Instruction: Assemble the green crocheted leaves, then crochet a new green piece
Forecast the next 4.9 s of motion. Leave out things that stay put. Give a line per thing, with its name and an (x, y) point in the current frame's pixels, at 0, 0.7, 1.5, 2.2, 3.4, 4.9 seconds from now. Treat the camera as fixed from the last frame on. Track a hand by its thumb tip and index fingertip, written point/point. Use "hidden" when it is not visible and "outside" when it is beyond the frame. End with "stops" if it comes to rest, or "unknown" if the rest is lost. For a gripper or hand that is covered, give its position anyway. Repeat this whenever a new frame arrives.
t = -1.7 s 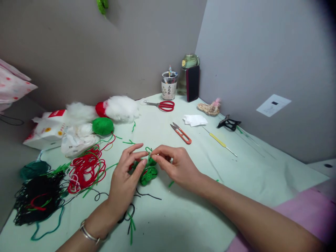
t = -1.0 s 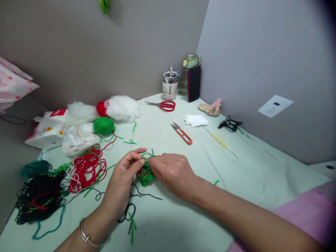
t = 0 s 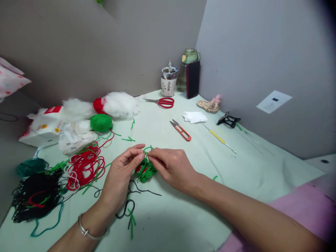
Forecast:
green crocheted piece with red and white trim: (145, 170) (145, 170) (145, 170) (146, 168) (156, 158) (141, 164)
metal yarn needle: (146, 155) (151, 153) (160, 139) (172, 123) (160, 134) (148, 160)
left hand: (146, 153)/(145, 156) (138, 152)/(135, 154) (128, 142)/(131, 139) (142, 165)/(149, 159) unknown
right hand: (152, 158)/(149, 162) (154, 155)/(150, 160) (161, 141)/(161, 145) (173, 124)/(176, 130) (160, 140)/(162, 143) (154, 164)/(156, 165)

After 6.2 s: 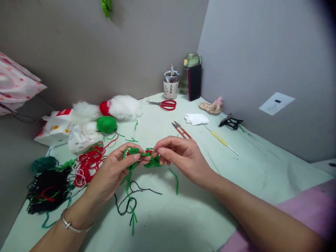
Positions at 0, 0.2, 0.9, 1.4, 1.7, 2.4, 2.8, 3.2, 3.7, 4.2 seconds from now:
green crocheted piece with red and white trim: (143, 157) (141, 156) (141, 157) (141, 159) (144, 158) (148, 167) (144, 168) (147, 170) (150, 167) (155, 177)
metal yarn needle: (152, 152) (148, 155) (145, 157) hidden hidden hidden hidden hidden hidden (161, 147)
left hand: (144, 153)/(142, 152) (146, 154)/(145, 151) (146, 156)/(146, 154) (148, 156)/(146, 155) (148, 155)/(144, 154) (150, 159)/(143, 150) (148, 160)/(145, 160) (147, 164)/(150, 164) (152, 158)/(149, 158) (155, 162)/(151, 165)
right hand: (157, 149)/(153, 153) (154, 154)/(147, 158) (155, 157)/(146, 157) (154, 161)/(145, 159) (154, 159)/(156, 164) (151, 160)/(143, 158) (148, 170)/(147, 168) (149, 168)/(150, 170) (149, 160)/(154, 160) (161, 139)/(163, 145)

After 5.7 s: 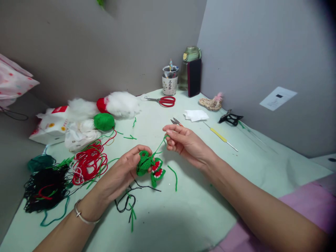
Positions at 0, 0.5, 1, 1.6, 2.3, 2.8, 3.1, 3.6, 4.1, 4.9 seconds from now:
green crocheted piece with red and white trim: (150, 167) (144, 162) (133, 161) (145, 162) (147, 157) (147, 156) (145, 154) (142, 152) (138, 167) (126, 172)
metal yarn needle: (166, 132) (159, 157) (161, 163) hidden hidden (175, 151) (169, 148) (168, 133) (159, 154) (134, 166)
left hand: (145, 153)/(150, 154) (138, 149)/(142, 150) (131, 141)/(132, 151) (141, 150)/(141, 152) (151, 164)/(148, 155) (146, 158)/(147, 155) (143, 154)/(144, 151) (141, 152)/(139, 148) (146, 157)/(148, 150) (138, 149)/(133, 157)
right hand: (165, 131)/(165, 130) (161, 161)/(154, 162) (165, 167)/(164, 170) (170, 136)/(174, 146) (173, 147)/(174, 153) (175, 152)/(177, 157) (172, 148)/(167, 150) (173, 138)/(168, 132) (160, 150)/(155, 153) (183, 128)/(179, 130)

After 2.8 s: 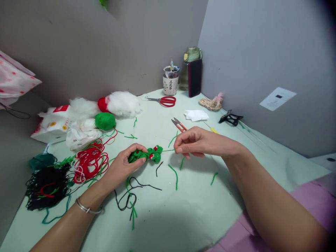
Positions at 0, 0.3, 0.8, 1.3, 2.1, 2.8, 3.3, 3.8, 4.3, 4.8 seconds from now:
green crocheted piece with red and white trim: (148, 155) (146, 153) (143, 151) (139, 166) (128, 170) (131, 170) (134, 177) (143, 178) (144, 160) (160, 159)
orange thread snips: (180, 125) (180, 125) (180, 125) (180, 125) (179, 124) (164, 147) (168, 135) stops
metal yarn needle: (175, 150) (170, 147) (169, 132) (160, 152) (136, 165) (139, 162) (142, 158) (153, 143) (164, 129) (162, 137)
left hand: (147, 157)/(147, 154) (144, 153)/(144, 150) (142, 151)/(140, 147) (147, 155)/(149, 148) (139, 147)/(135, 155) (143, 149)/(138, 156) (146, 151)/(142, 156) (149, 149)/(148, 160) (142, 145)/(144, 144) (141, 147)/(140, 152)
right hand: (176, 151)/(178, 156) (173, 147)/(168, 148) (174, 137)/(169, 131) (161, 148)/(156, 152) (183, 127)/(179, 129) (161, 151)/(159, 147) (167, 138)/(164, 132) (152, 161)/(147, 166) (162, 136)/(165, 137) (161, 142)/(162, 143)

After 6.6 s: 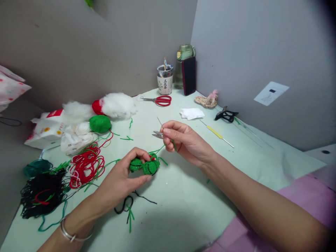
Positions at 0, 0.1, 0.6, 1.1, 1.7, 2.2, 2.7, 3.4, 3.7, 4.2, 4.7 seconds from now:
green crocheted piece with red and white trim: (145, 165) (145, 165) (149, 159) (140, 164) (139, 160) (140, 162) (143, 161) (145, 161) (146, 161) (143, 160) (149, 167)
metal yarn needle: (160, 122) (159, 123) (161, 121) (151, 137) (145, 154) (145, 154) (146, 151) (147, 151) (147, 150) (147, 151) hidden
left hand: (150, 173)/(149, 162) (152, 171)/(151, 163) (137, 153)/(141, 150) (131, 143)/(138, 141) (129, 143)/(138, 145) (134, 145)/(140, 144) (138, 149)/(137, 142) (140, 151)/(139, 143) (141, 151)/(141, 146) (143, 151)/(142, 144) (148, 154)/(151, 149)
right hand: (162, 130)/(162, 131) (161, 131)/(162, 133) (162, 128)/(163, 131) (154, 141)/(157, 145) (148, 156)/(148, 160) (149, 156)/(149, 160) (149, 155)/(149, 157) (149, 155)/(147, 158) (147, 153)/(150, 156) (150, 155)/(149, 155) (148, 152)/(145, 155)

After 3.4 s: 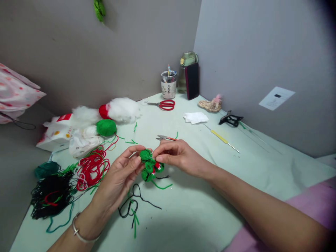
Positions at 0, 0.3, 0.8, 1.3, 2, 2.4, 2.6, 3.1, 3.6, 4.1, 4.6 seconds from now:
green crocheted piece with red and white trim: (150, 165) (151, 165) (148, 164) (154, 171) (163, 182) (162, 181) (159, 181) (156, 170) (159, 175) (160, 173) (161, 176)
metal yarn needle: (153, 155) (153, 154) (152, 155) hidden hidden (165, 138) (165, 137) (166, 132) (157, 146) (156, 145) (152, 147)
left hand: (145, 155)/(144, 148) (147, 155)/(146, 150) (149, 155)/(147, 148) (153, 159)/(155, 153) (162, 165)/(164, 168) (161, 169)/(164, 164) (158, 165)/(161, 160) (154, 160)/(154, 154) (156, 163)/(157, 159) (153, 161)/(153, 156) (157, 161)/(156, 161)
right hand: (155, 159)/(153, 162) (152, 158)/(155, 160) (155, 159)/(154, 160) (153, 156)/(150, 159) (153, 152)/(158, 155) (162, 136)/(169, 143) (165, 136)/(168, 141) (164, 139)/(165, 142) (157, 145)/(160, 147) (155, 146)/(157, 148) (151, 154)/(153, 155)

